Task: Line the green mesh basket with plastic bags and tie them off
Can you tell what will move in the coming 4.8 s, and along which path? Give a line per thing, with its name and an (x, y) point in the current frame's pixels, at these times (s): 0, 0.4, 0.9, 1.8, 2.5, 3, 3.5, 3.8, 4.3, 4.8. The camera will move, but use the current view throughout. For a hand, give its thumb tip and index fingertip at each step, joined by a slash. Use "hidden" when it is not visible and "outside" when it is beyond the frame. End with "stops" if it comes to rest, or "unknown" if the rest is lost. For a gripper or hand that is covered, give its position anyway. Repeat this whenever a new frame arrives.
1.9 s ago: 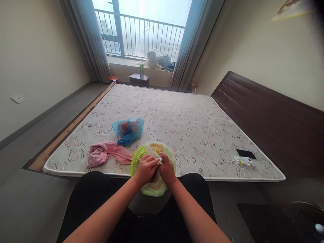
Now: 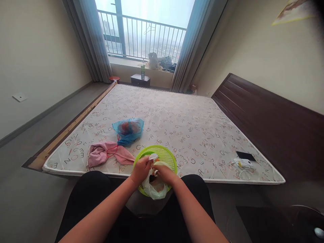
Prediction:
white plastic bag with orange print: (156, 180) (153, 177) (153, 178) (154, 175) (157, 169) (156, 170) stops
left hand: (151, 158)/(152, 164) (153, 163)/(153, 168) (157, 169)/(158, 161) (151, 160)/(153, 159) (152, 157)/(151, 156) (150, 155)/(149, 155) (151, 156)/(151, 157) (150, 155)/(150, 156) (150, 155)/(150, 156) (153, 156)/(153, 157)
right hand: (158, 171)/(151, 166) (160, 164)/(157, 156) (162, 162)/(159, 161) (162, 159)/(159, 157) (178, 154)/(175, 150) (174, 156)/(171, 159) (152, 166)/(147, 161) (151, 169)/(146, 163) (149, 174)/(144, 169) (156, 170)/(149, 168)

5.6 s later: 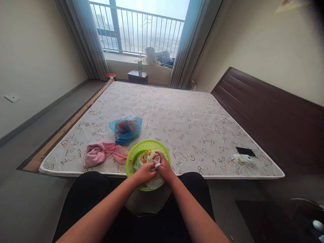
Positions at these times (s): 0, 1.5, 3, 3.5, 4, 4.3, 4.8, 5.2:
white plastic bag with orange print: (150, 168) (152, 169) (151, 169) (152, 169) (149, 170) (150, 170) (151, 163) (154, 158)
left hand: (157, 172)/(159, 173) (152, 158)/(151, 160) (151, 161)/(152, 161) (154, 165)/(157, 166) (154, 166)/(160, 167) (153, 167)/(160, 167) (158, 173)/(164, 172) (161, 181)/(164, 183)
right hand: (155, 162)/(155, 152) (156, 161)/(158, 160) (153, 160)/(149, 157) (155, 159)/(153, 163) (154, 162)/(154, 162) (155, 161)/(154, 160) (165, 151)/(166, 153) (174, 147)/(177, 149)

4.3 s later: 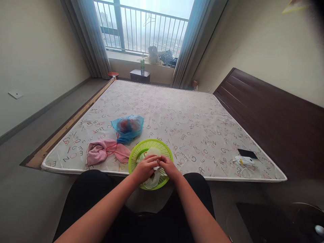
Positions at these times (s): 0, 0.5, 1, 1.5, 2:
white plastic bag with orange print: (151, 169) (153, 163) (157, 157) (172, 153) (171, 151)
left hand: (155, 166)/(162, 167) (159, 173)/(166, 172) (163, 181)/(167, 183) (165, 191)/(159, 196) (159, 179)/(163, 176)
right hand: (157, 160)/(155, 160) (167, 151)/(168, 153) (177, 147)/(179, 149) (188, 150)/(191, 152) (189, 149)/(190, 151)

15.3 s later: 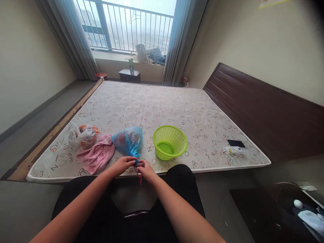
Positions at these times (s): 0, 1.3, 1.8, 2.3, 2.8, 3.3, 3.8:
blue plastic drawstring bag: (129, 142) (132, 151) (137, 154) (132, 155) stops
left hand: (136, 161)/(137, 159) (137, 161)/(138, 160) (127, 151)/(129, 151) (142, 162)/(142, 156) (128, 153)/(129, 150) (128, 152)/(118, 148) (133, 154)/(133, 154)
right hand: (135, 168)/(137, 162) (154, 152)/(154, 155) unknown

